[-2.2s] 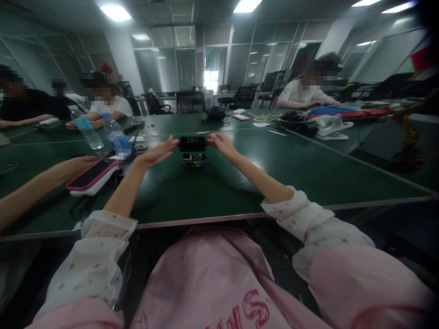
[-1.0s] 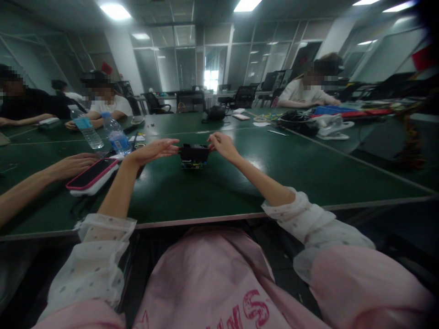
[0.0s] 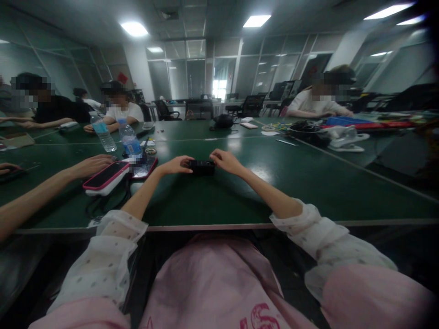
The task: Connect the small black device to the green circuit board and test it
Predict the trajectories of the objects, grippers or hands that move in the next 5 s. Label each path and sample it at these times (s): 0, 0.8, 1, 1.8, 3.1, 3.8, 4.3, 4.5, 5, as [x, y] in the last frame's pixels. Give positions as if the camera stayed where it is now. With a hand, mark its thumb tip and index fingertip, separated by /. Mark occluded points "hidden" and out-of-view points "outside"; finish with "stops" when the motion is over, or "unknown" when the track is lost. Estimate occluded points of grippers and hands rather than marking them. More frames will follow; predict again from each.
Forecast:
small black plastic device: [202, 167] [199, 163] [200, 163] [188, 153] [187, 156] [198, 150] [201, 155] [202, 157] [202, 159]
left hand: [193, 161]/[196, 158] [195, 171]/[195, 158] [196, 171]/[195, 158] [188, 160]/[181, 150] [187, 161]/[183, 154] [192, 157]/[189, 148] [194, 161]/[194, 152] [194, 163]/[195, 153] [193, 163]/[191, 152]
right hand: [212, 157]/[211, 158] [212, 158]/[211, 155] [214, 155]/[212, 153] [218, 149]/[218, 145] [208, 164]/[200, 157] [217, 154]/[218, 143] [215, 158]/[212, 146] [214, 160]/[211, 149] [211, 163]/[208, 150]

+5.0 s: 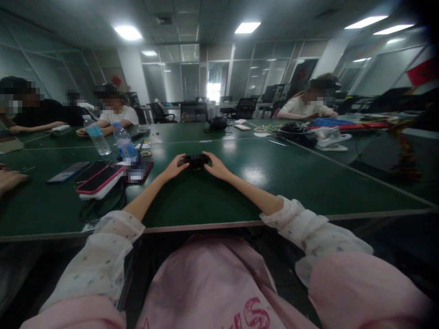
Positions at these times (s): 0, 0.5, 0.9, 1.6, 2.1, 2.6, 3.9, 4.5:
small black plastic device: [196, 161] [195, 163] [195, 162] [182, 156] [182, 158] [185, 158] [185, 159] [181, 148]
left hand: [188, 164]/[186, 154] [189, 166]/[188, 156] [189, 168]/[188, 156] [179, 160]/[176, 153] [181, 164]/[179, 158] [183, 162]/[181, 160] [184, 164]/[184, 157] [174, 151]/[175, 147]
right hand: [205, 165]/[202, 152] [204, 169]/[202, 157] [203, 165]/[202, 156] [211, 152]/[209, 155] [210, 153]/[208, 156] [205, 160]/[202, 156] [204, 163]/[202, 158] [207, 160]/[209, 151]

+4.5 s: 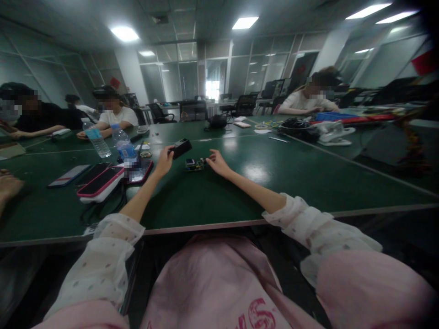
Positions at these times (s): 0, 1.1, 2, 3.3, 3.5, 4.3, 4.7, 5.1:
small black plastic device: [180, 148] [197, 161] [196, 163] [214, 155] [213, 155] [209, 147] [199, 158] [196, 163]
left hand: [173, 152]/[174, 147] [188, 162]/[186, 153] [189, 172]/[187, 158] stops
right hand: [207, 159]/[209, 150] [204, 166]/[205, 156] [204, 169]/[204, 158] [216, 161]/[222, 151] [215, 161]/[222, 150] [212, 154]/[215, 144] [204, 164]/[204, 152] [204, 170]/[202, 158]

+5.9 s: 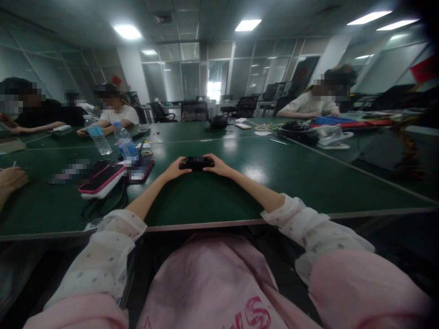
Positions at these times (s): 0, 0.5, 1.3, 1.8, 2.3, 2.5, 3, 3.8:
small black plastic device: [198, 162] [205, 149] [212, 156] [209, 157] [202, 157] [197, 157] [192, 157] [188, 157]
right hand: [205, 170]/[203, 157] [208, 156]/[212, 146] [215, 162]/[218, 152] [216, 155]/[216, 152] [210, 156]/[209, 153] [207, 159]/[207, 150] [205, 167]/[204, 158] [205, 166]/[204, 159]

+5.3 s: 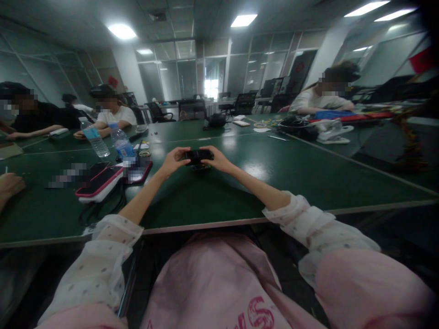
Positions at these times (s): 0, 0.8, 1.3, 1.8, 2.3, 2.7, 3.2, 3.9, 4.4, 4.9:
left hand: [190, 161]/[189, 151] [194, 174]/[191, 160] [193, 172]/[190, 159] [193, 171]/[189, 157] [191, 172]/[188, 157] [191, 173]/[188, 157] [192, 172]/[190, 159] [193, 167]/[192, 162] [193, 171]/[192, 162] [192, 174]/[192, 161]
right hand: [201, 161]/[200, 148] [208, 157]/[207, 148] [206, 157]/[205, 148] [207, 158]/[206, 148] [206, 161]/[204, 152] [207, 166]/[203, 155] [206, 168]/[204, 157] [205, 171]/[204, 159] [204, 164]/[203, 160] [205, 167]/[203, 160]

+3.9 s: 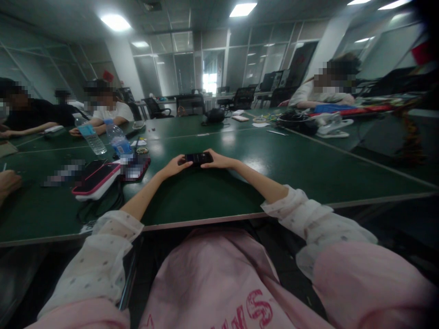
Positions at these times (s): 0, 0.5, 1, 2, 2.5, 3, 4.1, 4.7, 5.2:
small black plastic device: [197, 159] [196, 159] [196, 160] [195, 157] [195, 159] [196, 156] [182, 155] stops
left hand: [191, 163]/[190, 158] [191, 167]/[190, 158] [190, 170]/[190, 157] [190, 163]/[188, 158] [190, 165]/[188, 158] [191, 163]/[188, 155] [184, 163]/[175, 151] [183, 158]/[183, 156] [183, 158]/[183, 156]
right hand: [204, 167]/[202, 155] [203, 160]/[201, 156] [203, 163]/[202, 155] [202, 157]/[202, 153] [202, 160]/[201, 152] [203, 161]/[202, 148] [209, 148]/[209, 150] [205, 156]/[203, 150] [204, 159]/[202, 154]

